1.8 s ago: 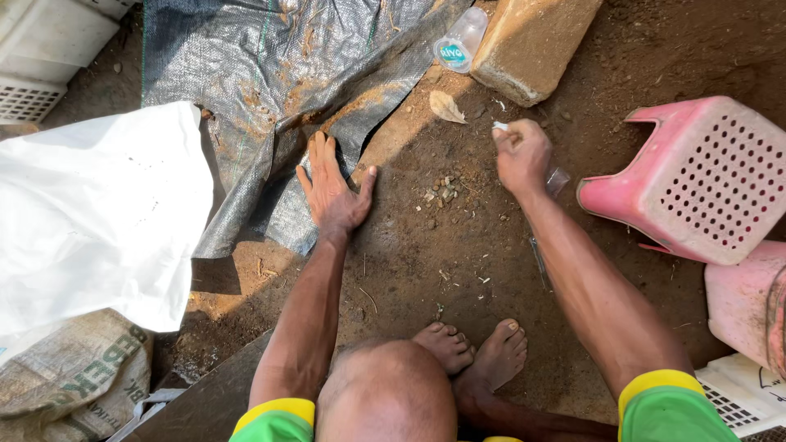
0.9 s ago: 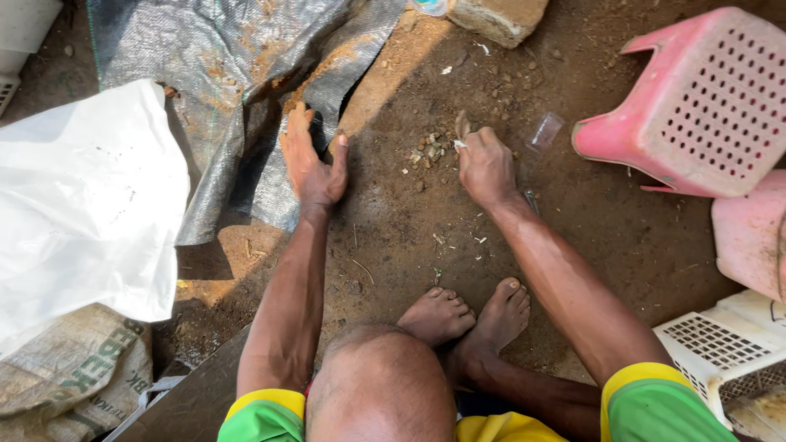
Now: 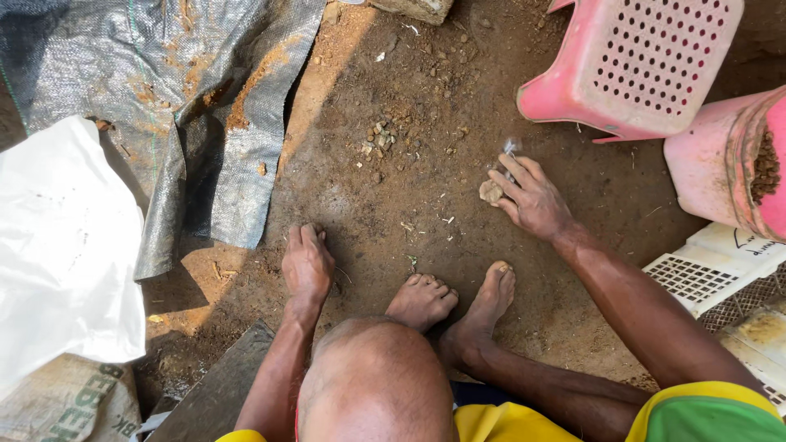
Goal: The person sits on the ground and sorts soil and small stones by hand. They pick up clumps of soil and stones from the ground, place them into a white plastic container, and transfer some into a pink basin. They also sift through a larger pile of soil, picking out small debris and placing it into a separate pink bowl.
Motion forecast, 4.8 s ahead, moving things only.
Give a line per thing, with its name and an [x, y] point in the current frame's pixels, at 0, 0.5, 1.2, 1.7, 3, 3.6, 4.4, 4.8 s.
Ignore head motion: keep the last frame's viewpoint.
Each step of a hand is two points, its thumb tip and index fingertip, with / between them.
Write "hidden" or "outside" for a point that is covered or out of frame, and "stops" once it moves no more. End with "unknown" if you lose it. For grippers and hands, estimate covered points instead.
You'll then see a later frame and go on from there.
dry tan leaf: [491, 192] [532, 140] hidden hidden hidden hidden hidden hidden
small white scrap: [500, 147] [511, 165] [335, 222] [302, 231] outside hidden hidden hidden
left hand: [319, 233]/[315, 233] [311, 214]/[305, 201] [329, 215]/[344, 215] [297, 220]/[321, 220] outside outside outside [124, 344]/[86, 293]
right hand: [502, 204]/[494, 176] [508, 159]/[515, 145] [339, 256]/[338, 249] [319, 273]/[303, 266] [224, 230]/[218, 221] [284, 173]/[276, 160] [405, 68]/[397, 60] outside

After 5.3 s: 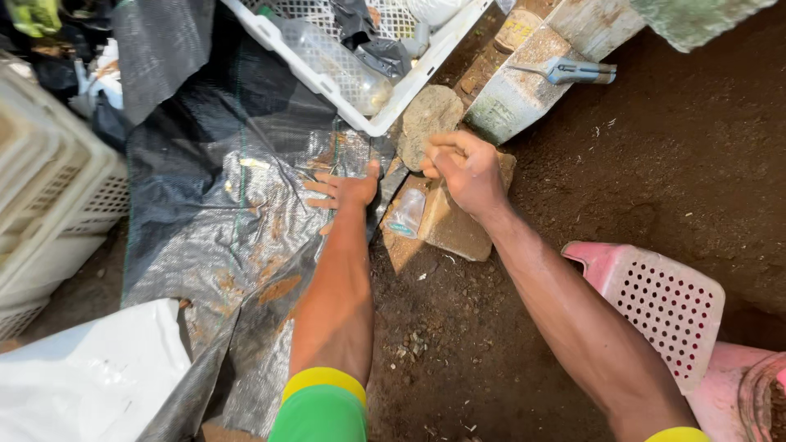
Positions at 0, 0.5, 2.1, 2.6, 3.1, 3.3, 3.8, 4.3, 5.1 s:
grey-white rectangular plastic tub: hidden hidden [426, 24] [330, 223] [301, 313] [308, 312] [277, 301] [283, 309] [283, 309]
left hand: [384, 173]/[341, 188] [403, 188]/[366, 200] [403, 179]/[339, 189] [308, 282]/[288, 246] [208, 305]/[176, 295] [252, 335]/[231, 316] [208, 330]/[187, 315] [333, 351]/[301, 328] [399, 396]/[393, 362]
right hand: [437, 152]/[433, 142] outside outside [389, 293]/[388, 296] [372, 345]/[368, 348] [386, 248]/[385, 230] [359, 225]/[378, 193] [387, 318]/[389, 311] [482, 293]/[493, 276]

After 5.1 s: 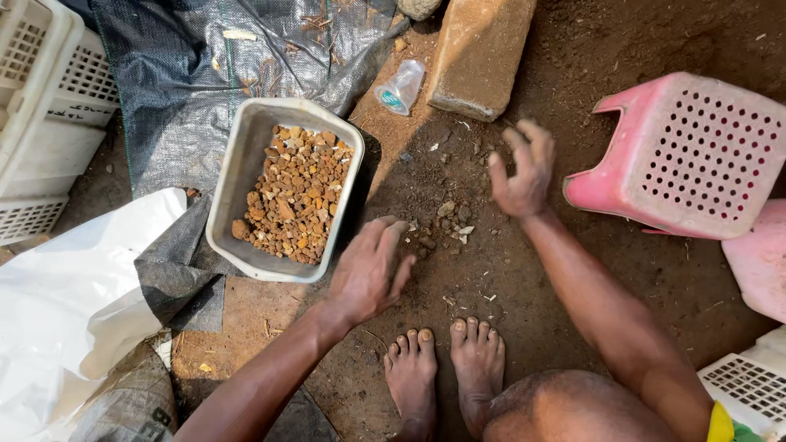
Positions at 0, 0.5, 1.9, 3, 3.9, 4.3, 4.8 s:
small heap of soil and pebbles: [448, 221] [448, 221] [448, 221] [419, 234] hidden hidden hidden
left hand: [407, 257]/[399, 224] [444, 163]/[423, 121] [439, 280]/[424, 222] [388, 232]/[394, 200] [377, 321]/[371, 303] [362, 342]/[370, 328] [368, 334]/[369, 320]
right hand: [495, 152]/[508, 132] [500, 165]/[507, 140] [468, 287]/[494, 212] [425, 214]/[405, 205] [432, 294]/[424, 273] [439, 212]/[445, 213] [334, 144]/[330, 155]

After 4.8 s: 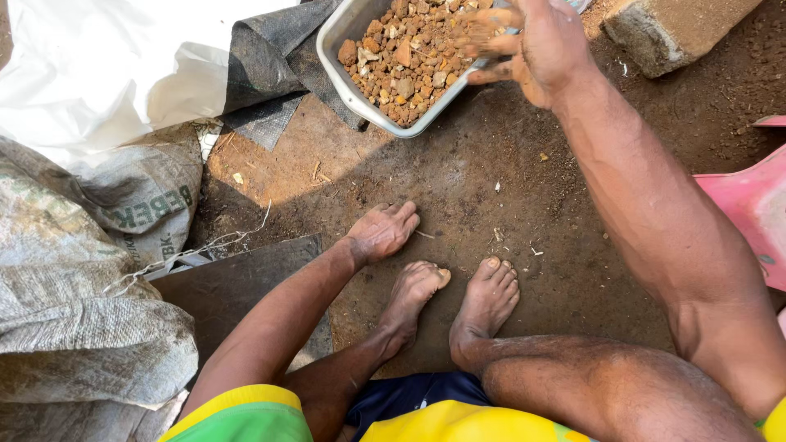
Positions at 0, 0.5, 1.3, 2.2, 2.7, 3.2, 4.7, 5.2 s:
left hand: [406, 227]/[411, 216] [359, 214]/[377, 203] [261, 158]/[259, 146] [495, 236]/[510, 226] [495, 196]/[497, 190] [389, 25]/outside [569, 246]/[552, 246] [568, 243]/[560, 244]
right hand: outside [530, 158]/[536, 156] [531, 209]/[531, 205] [538, 248]/[539, 251] [533, 185]/[530, 183] [534, 190]/[531, 183] outside/[724, 339] outside

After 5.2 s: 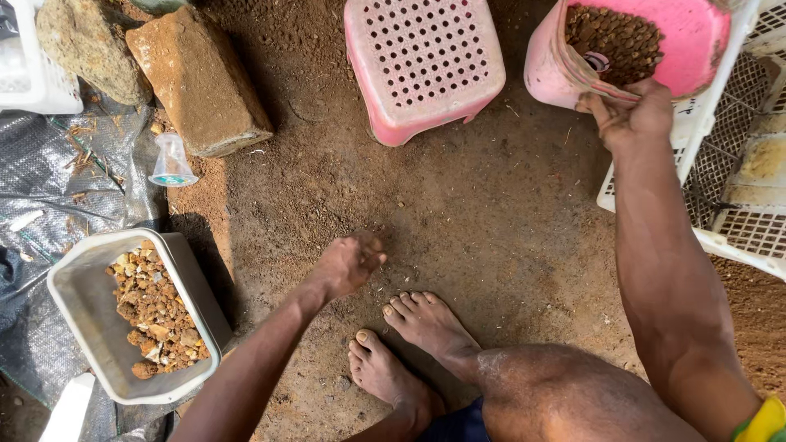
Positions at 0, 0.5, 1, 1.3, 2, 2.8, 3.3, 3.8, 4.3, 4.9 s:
grey-white rectangular plastic tub: [135, 316] [135, 316] [135, 316] [143, 314] [187, 314] [187, 314] [187, 314] [187, 314] [187, 314] [199, 310]
pink basin with a hole: [629, 52] [612, 96] [433, 138] [307, 179] [315, 226] [311, 235] [309, 229] [307, 238] [314, 229] [286, 177]
left hand: [381, 254]/[383, 256] [291, 298]/[288, 297] [230, 351]/[166, 353] [229, 358]/[222, 347] [291, 240]/[278, 233] [301, 198]/[292, 187] [261, 233]/[266, 224] [316, 214]/[295, 211] [293, 225]/[284, 221] [155, 370]/[169, 359]
right hand: [643, 83]/[624, 83] [646, 149]/[637, 157] [485, 158]/[471, 136] [339, 187]/[321, 171] [327, 210]/[316, 205] [330, 214]/[320, 213] [327, 217]/[317, 203] [330, 227]/[324, 212] [339, 235]/[348, 239] [335, 213]/[325, 200]

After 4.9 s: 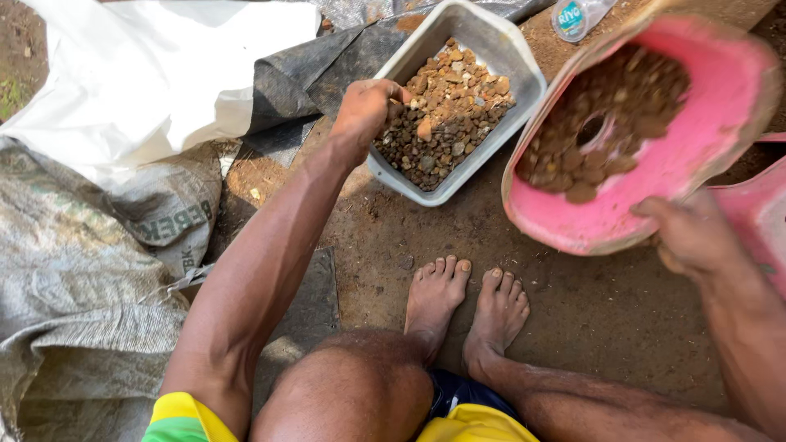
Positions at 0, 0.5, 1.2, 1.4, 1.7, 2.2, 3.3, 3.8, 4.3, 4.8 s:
grey-white rectangular plastic tub: [452, 104] [442, 128] [447, 120] [449, 114] [449, 113] [449, 117] [448, 112] [446, 104] stops
pink basin with a hole: [639, 135] [489, 42] [509, 36] [538, 34] [538, 37] [529, 42] [590, 36] [613, 34] [639, 199] [631, 167]
left hand: [391, 91]/[405, 100] [373, 45]/[411, 78] [347, 60]/[381, 76] [355, 89]/[374, 92] [369, 107]/[377, 110] [374, 117]/[378, 129] [372, 102]/[389, 106] [411, 111]/[411, 112] [458, 61]/[456, 63] [468, 49]/[466, 64]
right hand: [637, 202]/[630, 184] [538, 68]/[543, 36] [551, 28]/[538, 19] [579, 37]/[578, 19] [579, 35]/[562, 25] [560, 55]/[565, 30] [600, 51]/[623, 23] [635, 59]/[653, 26] [688, 212]/[683, 202] [537, 82]/[538, 86]

